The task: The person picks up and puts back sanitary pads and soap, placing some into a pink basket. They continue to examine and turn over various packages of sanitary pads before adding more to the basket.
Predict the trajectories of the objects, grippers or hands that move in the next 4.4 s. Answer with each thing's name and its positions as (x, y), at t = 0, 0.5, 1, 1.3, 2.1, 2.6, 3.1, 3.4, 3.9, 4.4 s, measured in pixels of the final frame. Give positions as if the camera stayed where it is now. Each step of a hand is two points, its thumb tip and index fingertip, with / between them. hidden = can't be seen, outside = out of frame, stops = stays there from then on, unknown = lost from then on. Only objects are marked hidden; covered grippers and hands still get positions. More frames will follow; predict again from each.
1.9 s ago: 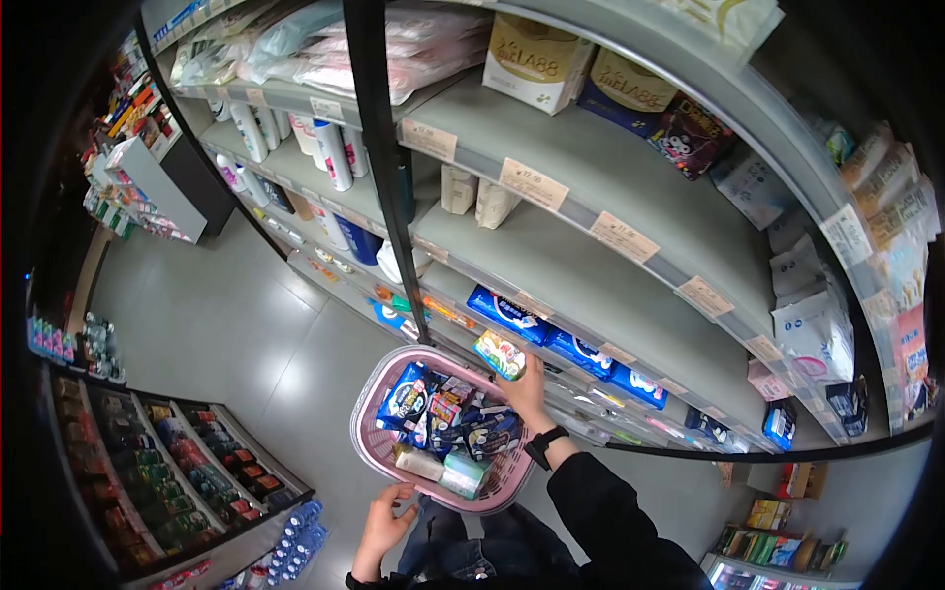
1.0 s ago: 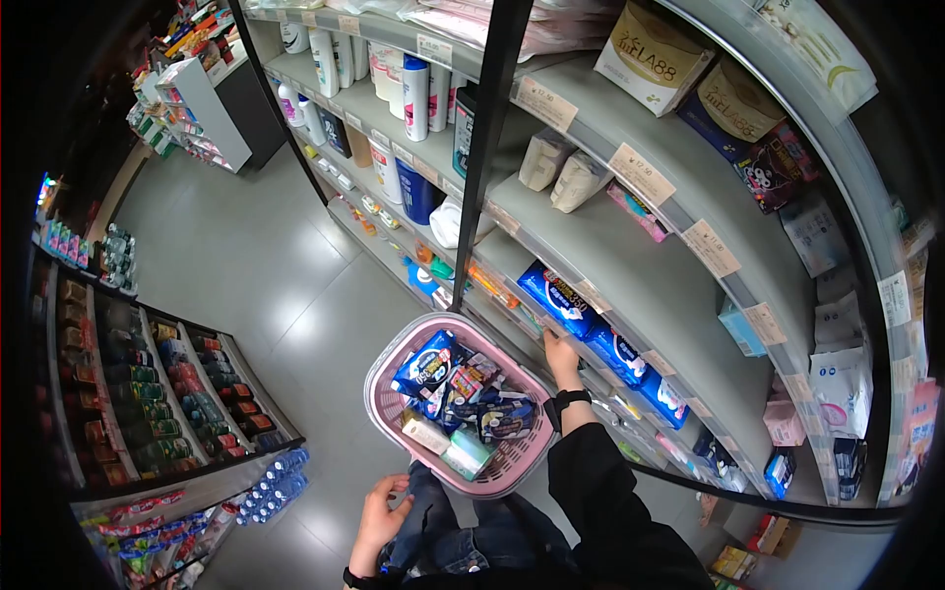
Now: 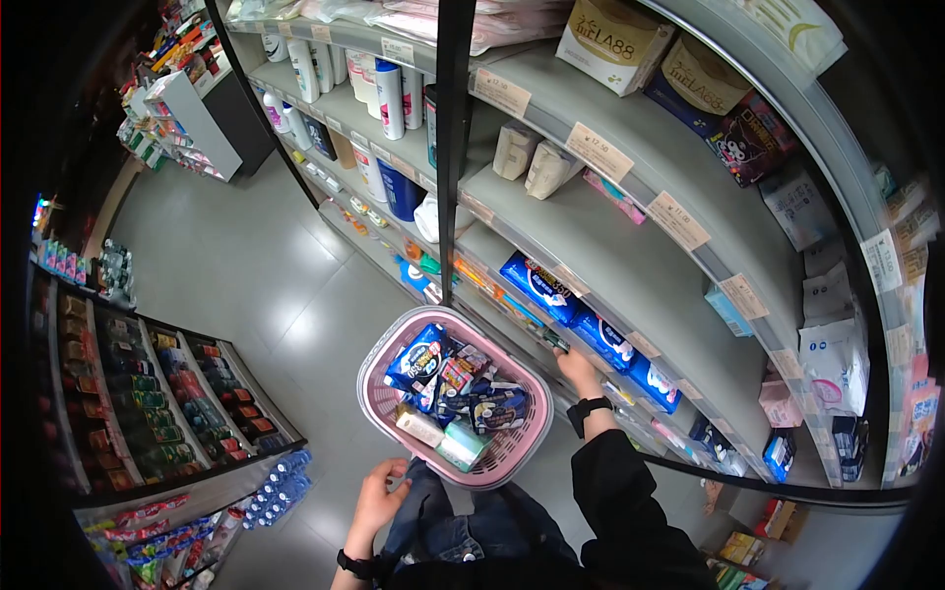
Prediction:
black and pink cartoon pad pack: (462, 369) (462, 369) (462, 369) (468, 365) (463, 476) (450, 481) (793, 253) (747, 186) (743, 171) (741, 174)
left hand: (409, 484)/(405, 465) (404, 448)/(400, 429) (470, 397)/(452, 352) (471, 381)/(460, 353) (433, 467)/(452, 450) (428, 469)/(436, 446) (390, 456)/(402, 432) (388, 454)/(399, 428) (393, 444)/(398, 427) (420, 418)/(418, 400)
right hand: (554, 347)/(566, 336) (558, 385)/(568, 366) (569, 490)/(575, 478) (574, 503)/(583, 490) (477, 497)/(504, 479) (460, 502)/(479, 464) (809, 280)/(799, 266) (756, 192)/(784, 175) (760, 192)/(786, 186) (615, 484)/(615, 472)

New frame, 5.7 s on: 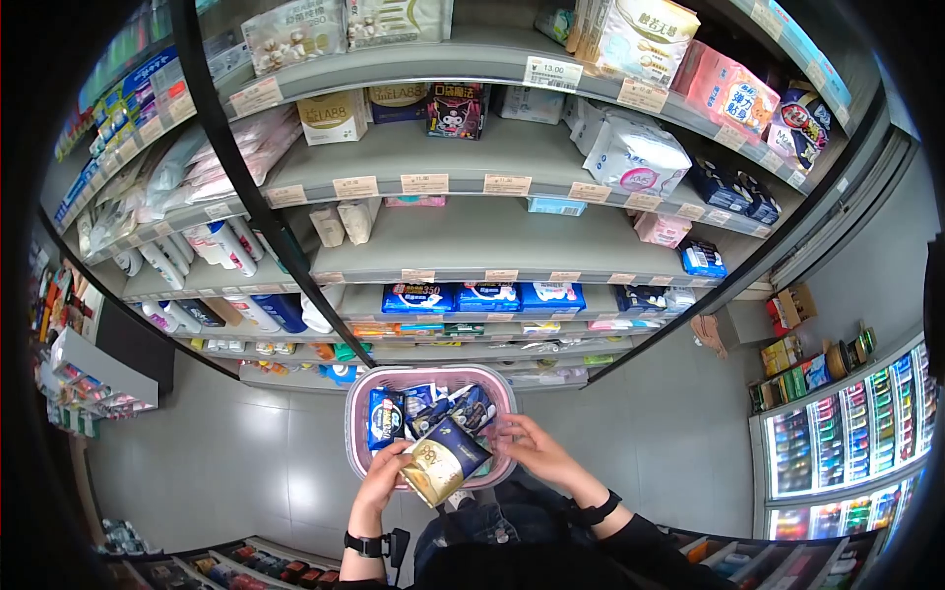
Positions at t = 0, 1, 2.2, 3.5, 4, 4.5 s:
gold and navy pad pack: (444, 459) (570, 425) (429, 170) hidden hidden hidden
left hand: (410, 454)/(419, 450) (557, 440)/(537, 417) (463, 160)/(415, 142) (379, 122)/(369, 116) (442, 157)/(429, 139) (495, 392)/(497, 392)
right hand: (502, 448)/(501, 418) (596, 455)/(604, 452) (711, 377)/(709, 371) (690, 332)/(685, 323) (688, 332)/(683, 327) (673, 345)/(667, 346)

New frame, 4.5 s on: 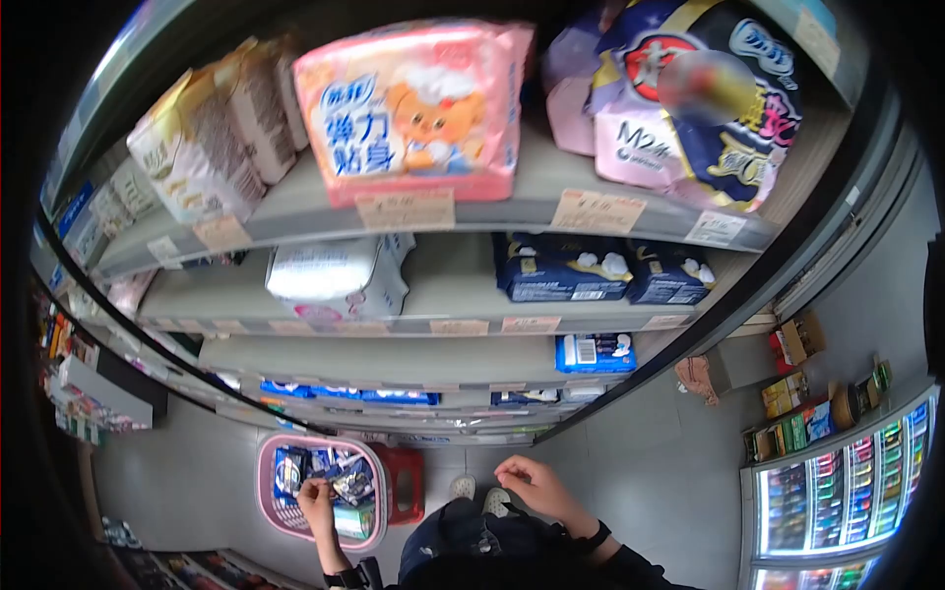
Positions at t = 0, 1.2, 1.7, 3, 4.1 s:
navy 280 pad pack: hidden (318, 490) (318, 476) (420, 440) (555, 262)
left hand: (323, 482)/(323, 482) (355, 498)/(332, 478) (325, 477)/(312, 472) (388, 465)/(381, 410) (376, 453)/(385, 440)
right hand: (502, 476)/(499, 474) (429, 500)/(433, 493) (414, 492)/(417, 486) (454, 464)/(481, 411) (609, 289)/(603, 248)

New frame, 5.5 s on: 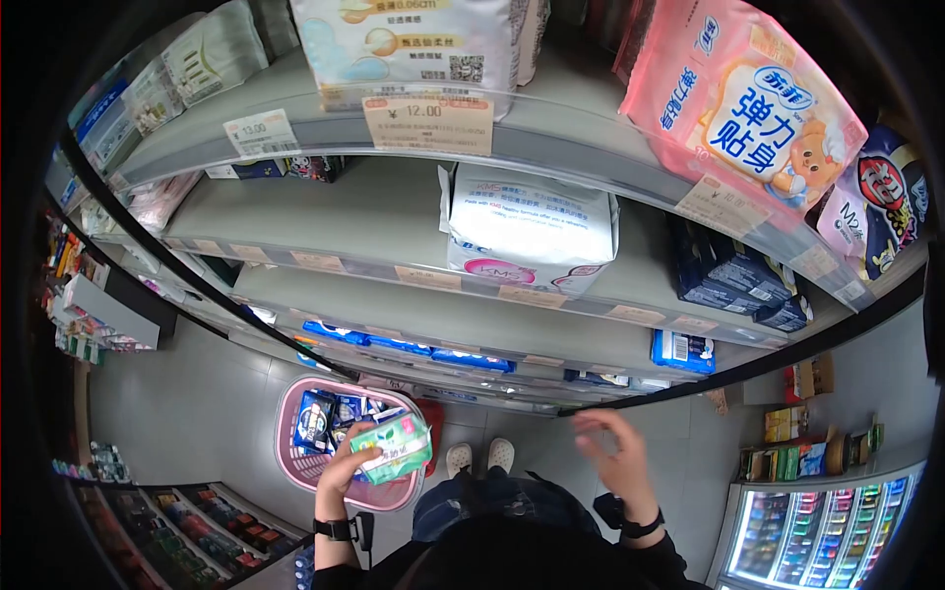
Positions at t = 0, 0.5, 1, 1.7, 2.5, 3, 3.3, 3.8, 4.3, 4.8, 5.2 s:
green pad pack: (393, 448) (504, 448) (532, 457) (433, 524) (390, 573) (318, 308) (319, 255) (307, 250) (313, 257) stops
navy 280 pad pack: hidden (356, 436) (356, 436) (356, 436) (356, 436) (356, 436) (356, 436) (356, 436) (356, 436) (356, 440) (304, 477)
left hand: (380, 454)/(376, 429) (490, 501)/(472, 411) (523, 525)/(481, 433) (410, 555)/(408, 521) outside/(360, 565) (328, 548)/(323, 524) (313, 533)/(309, 512) (277, 510)/(278, 492) (256, 514)/(259, 500) (245, 515)/(251, 502) (288, 508)/(276, 473)
right hand: (579, 441)/(582, 416) (529, 500)/(553, 395) (562, 480)/(574, 402) (484, 537)/(480, 493) outside/(386, 550) (323, 342)/(342, 283) (317, 273)/(334, 236) (300, 267)/(316, 232) (332, 440)/(320, 410) (345, 462)/(342, 438) (300, 495)/(309, 465)

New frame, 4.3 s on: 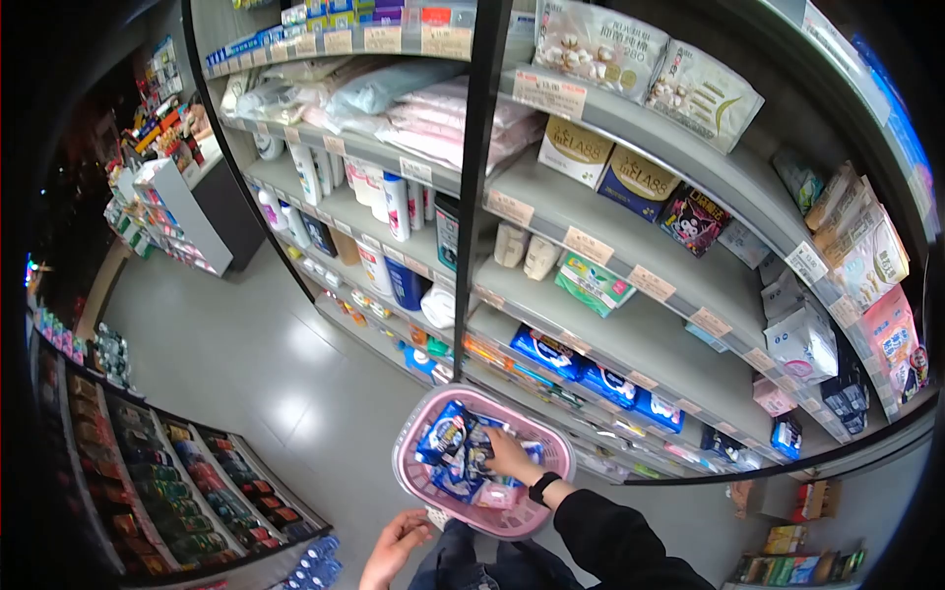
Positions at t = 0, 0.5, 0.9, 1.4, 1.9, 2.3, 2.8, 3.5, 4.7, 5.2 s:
navy 280 pad pack: (486, 448) (489, 462) (471, 494) (525, 494) (585, 509) (629, 516) (665, 509) (762, 485) (728, 560) (847, 466)
left hand: (425, 531)/(426, 514) (387, 527)/(393, 511) (466, 528)/(452, 487) (538, 528)/(534, 497) (588, 518)/(581, 494) (637, 531)/(626, 499) (658, 524)/(644, 502) (769, 511)/(760, 473) outside/(721, 542) (819, 489)/(837, 459)
right hand: (488, 459)/(486, 427) (477, 481)/(482, 458) (474, 513)/(481, 482) (610, 502)/(607, 491) (646, 545)/(649, 536) (685, 516)/(681, 487) (696, 533)/(712, 495) (763, 515)/(786, 493) (735, 576)/(755, 560) (841, 489)/(858, 479)

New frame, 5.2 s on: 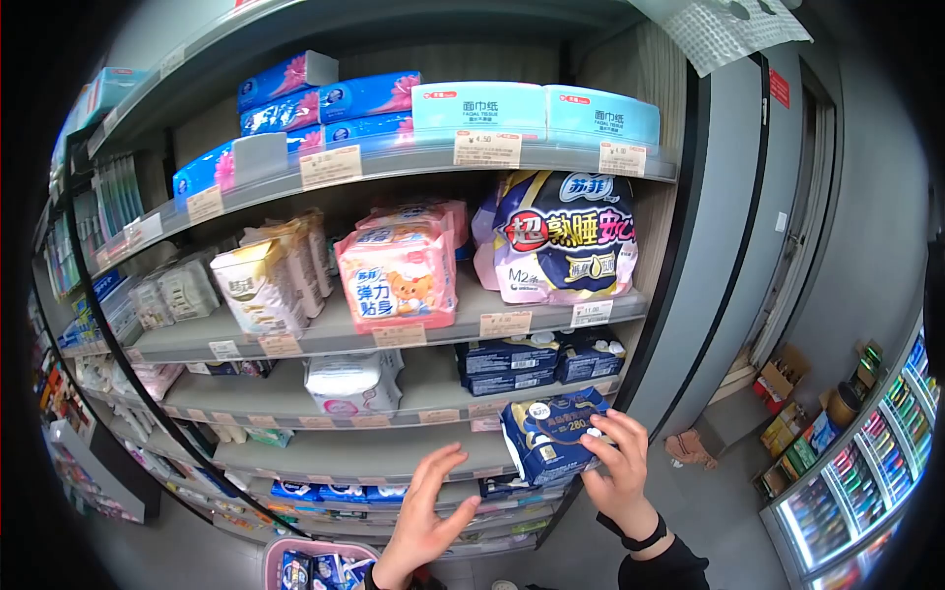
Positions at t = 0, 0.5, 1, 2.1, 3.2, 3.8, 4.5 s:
navy 280 pad pack: (560, 435) (576, 377) (550, 358) (524, 350) (502, 345) stops
left hand: (476, 500)/(463, 456) (485, 392)/(475, 344) (484, 385)/(481, 353) (482, 349)/(475, 333) (468, 413)/(455, 385) (377, 579)/(380, 576) outside
right hand: (591, 460)/(584, 439) (601, 414)/(593, 391) (571, 386)/(556, 365) (547, 344)/(563, 334) (567, 401)/(572, 387) (479, 530)/(471, 526) outside

